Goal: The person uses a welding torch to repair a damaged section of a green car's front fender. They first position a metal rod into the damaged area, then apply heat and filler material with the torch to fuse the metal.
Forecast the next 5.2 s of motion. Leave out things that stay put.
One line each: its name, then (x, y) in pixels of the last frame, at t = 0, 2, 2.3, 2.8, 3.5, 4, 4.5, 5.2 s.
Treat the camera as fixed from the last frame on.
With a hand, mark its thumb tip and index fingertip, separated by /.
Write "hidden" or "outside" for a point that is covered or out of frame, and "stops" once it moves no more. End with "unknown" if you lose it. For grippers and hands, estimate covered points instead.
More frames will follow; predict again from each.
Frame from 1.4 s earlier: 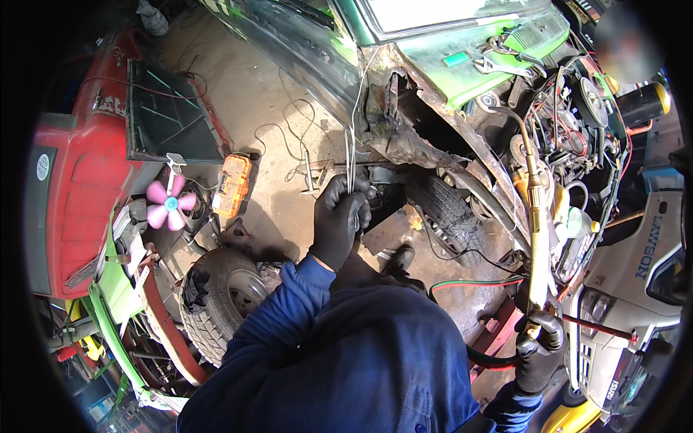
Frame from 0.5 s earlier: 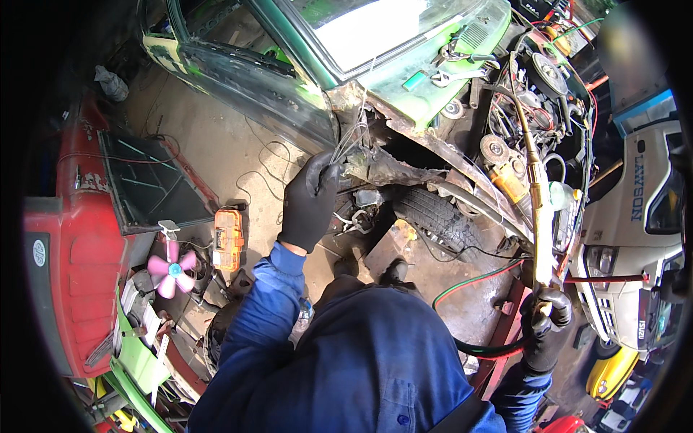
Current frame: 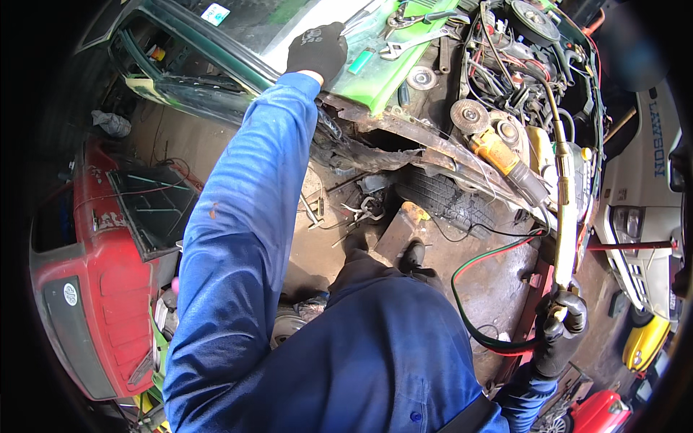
brass gas welding torch: (566, 195) (510, 195) (492, 195) (473, 202) (449, 211) (431, 213) (443, 231) (408, 259)
bent metal filler wire: (361, 17) (352, 54) stops
green lighter: (361, 61) (385, 132) (358, 147) (352, 150) (329, 168) hidden hidden hidden
left hand: (342, 38)/(341, 27) (380, 119)/(389, 109) (353, 125)/(366, 109) (313, 114)/(353, 119) (305, 146)/(351, 150) (435, 227)/(444, 214) (444, 223)/(445, 230) (424, 263)/(422, 271)
right hand: (550, 328)/(557, 296) (555, 334)/(539, 299) (553, 322)/(528, 292) (548, 323)/(516, 288) (543, 315)/(504, 290) (518, 299)/(488, 275) (479, 263)/(476, 255) (437, 321)/(437, 310)

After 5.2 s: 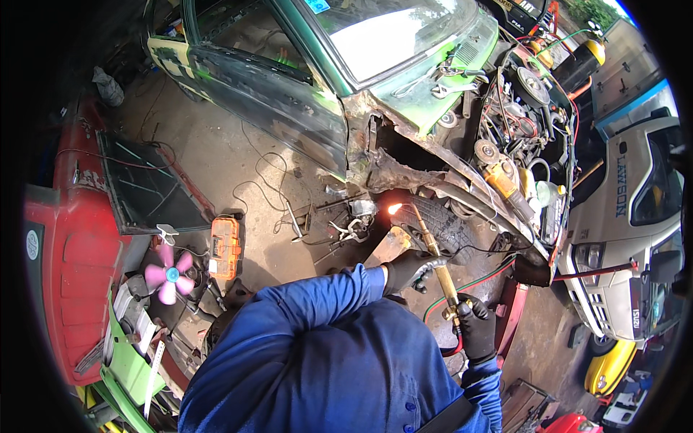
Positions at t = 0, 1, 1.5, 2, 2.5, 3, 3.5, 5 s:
brass gas welding torch: (435, 253) (451, 244) (468, 236) (471, 233) (473, 236) (475, 236) (478, 239) (489, 258)
green lighter: hidden (447, 297) (476, 305) (481, 304) hidden hidden hidden (442, 124)
left hand: (443, 261)/(438, 270) (460, 312)/(464, 294) (481, 311)/(498, 294) (485, 306)/(503, 293) (479, 311)/(503, 297) (481, 312)/(506, 299) (485, 313)/(508, 300) (449, 127)/(442, 121)
right hand: (462, 304)/(456, 299) (488, 299)/(476, 296) (509, 290)/(492, 287) (513, 288)/(496, 285) (515, 291)/(497, 286) (516, 293)/(499, 286) (519, 294)/(500, 288) (523, 304)/(504, 299)

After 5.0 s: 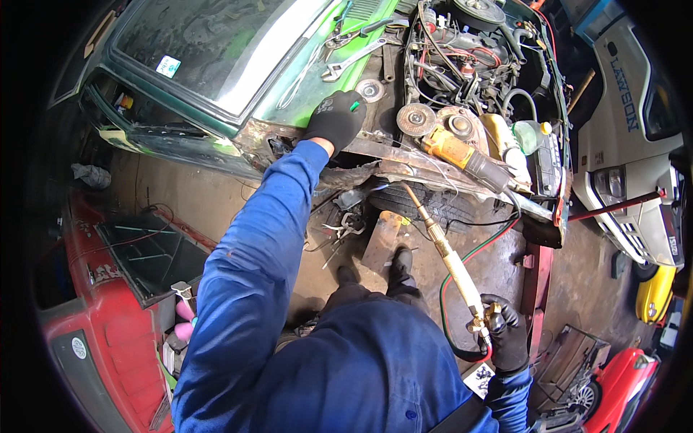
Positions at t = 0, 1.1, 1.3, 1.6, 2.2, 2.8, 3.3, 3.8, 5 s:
brass gas welding torch: (450, 258) (445, 233) (437, 230) (416, 214) (365, 170) (369, 162) (391, 153) (406, 137) (399, 137)
bent metal filler wire: (296, 82) (253, 53) (260, 164) (300, 237) (311, 219) (327, 222) (471, 199) (480, 182) (477, 182)
green lighter: (355, 106) (374, 104) stops
left hand: (363, 107)/(355, 102) (256, 64)/(253, 70) (257, 180)/(266, 175) (292, 246)/(300, 235) (296, 233)/(302, 214) (339, 248)/(329, 224) (474, 239)/(446, 189) (482, 208)/(460, 168) (476, 208)/(459, 172)
right hand: (497, 317)/(483, 301) (515, 288)/(499, 280) (508, 282)/(491, 271) (483, 278)/(474, 262) (435, 222)/(434, 204) (438, 209)/(442, 190) (471, 192)/(472, 175) (492, 148)/(486, 156) (486, 153)/(477, 145)

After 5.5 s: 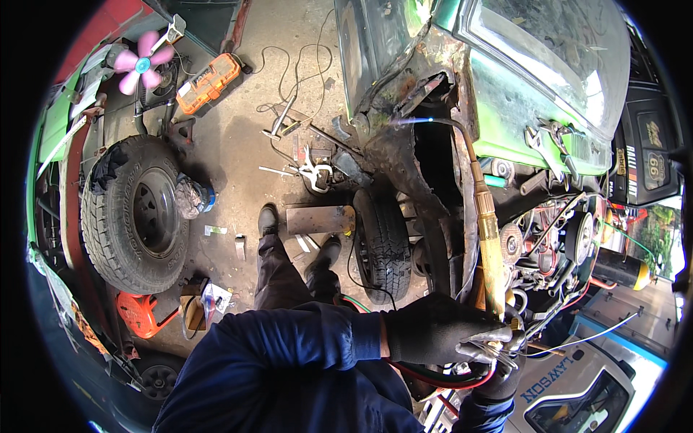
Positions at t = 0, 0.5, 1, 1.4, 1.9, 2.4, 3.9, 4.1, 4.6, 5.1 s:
brass gas welding torch: (488, 231) (488, 215) (483, 182) (484, 170) (482, 161) stops
bent metal filler wire: (512, 357) (456, 220) (418, 174) (430, 154) (431, 148) stops
left hand: (482, 365)/(511, 334) (444, 256)/(453, 200) (407, 199)/(417, 183) (421, 177)/(430, 161) (423, 170)/(431, 157) stops
right hand: (511, 334)/(497, 317) (514, 327)/(496, 296) (499, 297)/(493, 273) (500, 285)/(498, 260) (503, 280)/(500, 256) (498, 276)/(501, 254) (492, 273)/(504, 251) (492, 274)/(504, 251) (493, 274)/(502, 253) (499, 275)/(502, 251)

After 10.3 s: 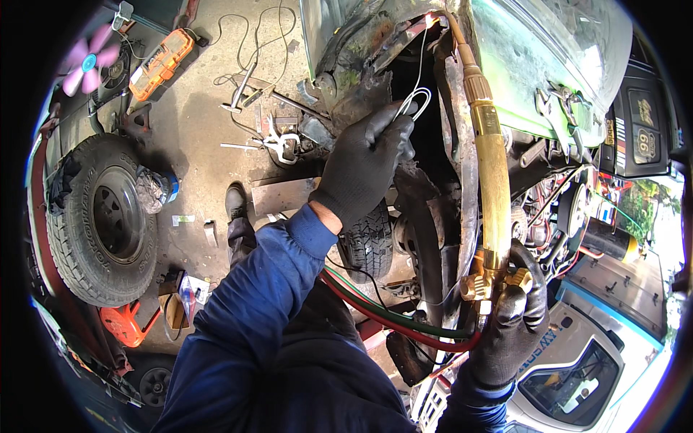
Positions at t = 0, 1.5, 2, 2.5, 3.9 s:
brass gas welding torch: (487, 130) (451, 216) (333, 216) (427, 204) (476, 136)
bent metal filler wire: (416, 94) (332, 174) (260, 206) (335, 171) (419, 99)
left hand: (406, 124)/(412, 107) (317, 203)/(326, 182) (255, 216)/(265, 222) (330, 199)/(328, 167) (407, 143)/(405, 101)
right hand: (522, 293)/(509, 252) (458, 361)/(448, 327) (415, 325)/(398, 310) (474, 332)/(451, 297) (489, 284)/(488, 248)

